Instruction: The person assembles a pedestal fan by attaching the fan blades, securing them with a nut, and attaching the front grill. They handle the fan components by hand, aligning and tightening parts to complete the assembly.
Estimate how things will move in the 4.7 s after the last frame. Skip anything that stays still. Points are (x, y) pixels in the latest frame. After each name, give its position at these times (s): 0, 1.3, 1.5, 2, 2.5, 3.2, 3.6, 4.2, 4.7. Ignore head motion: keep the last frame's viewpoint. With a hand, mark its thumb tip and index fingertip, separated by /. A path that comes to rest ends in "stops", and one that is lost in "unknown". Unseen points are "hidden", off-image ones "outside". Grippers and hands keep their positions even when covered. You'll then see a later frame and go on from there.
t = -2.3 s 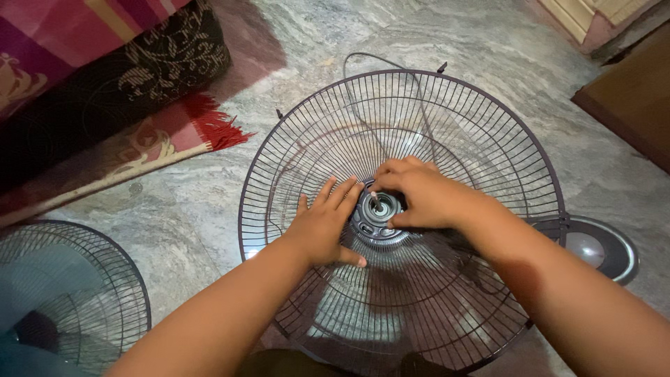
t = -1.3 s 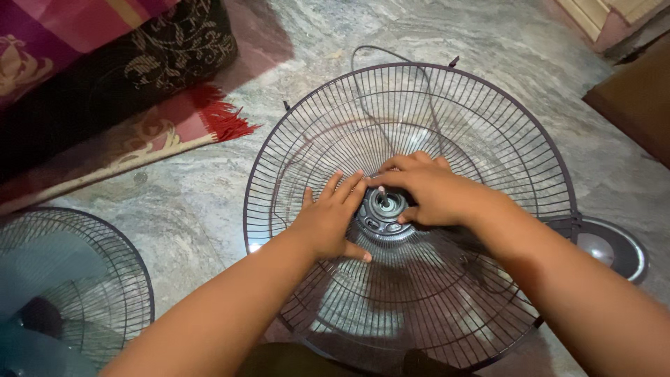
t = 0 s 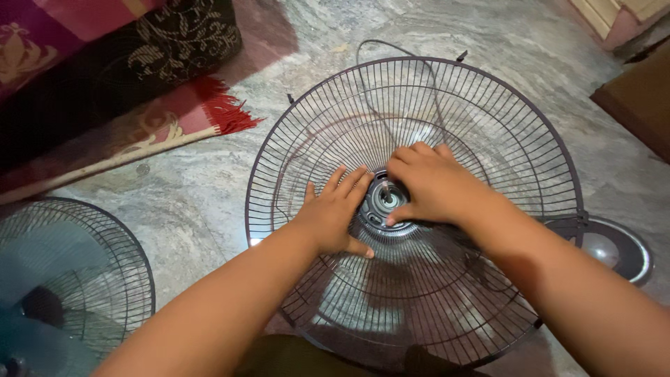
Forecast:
right hand: (396, 226)/(392, 176) (402, 225)/(373, 181) (394, 226)/(388, 176) (397, 226)/(391, 177) (397, 225)/(394, 178) (404, 224)/(375, 175) (397, 226)/(395, 179) (398, 225)/(385, 179) (396, 222)/(399, 178)

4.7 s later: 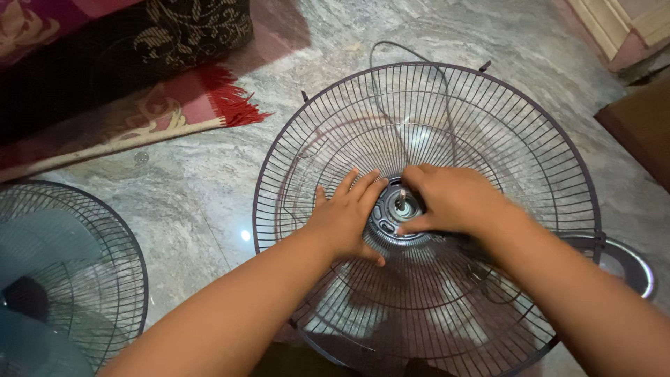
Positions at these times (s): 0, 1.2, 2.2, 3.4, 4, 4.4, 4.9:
right hand: (408, 232)/(414, 187) (416, 235)/(392, 188) (403, 232)/(408, 192) (397, 237)/(414, 189) (393, 229)/(420, 199) (389, 224)/(428, 209) (408, 238)/(409, 190)

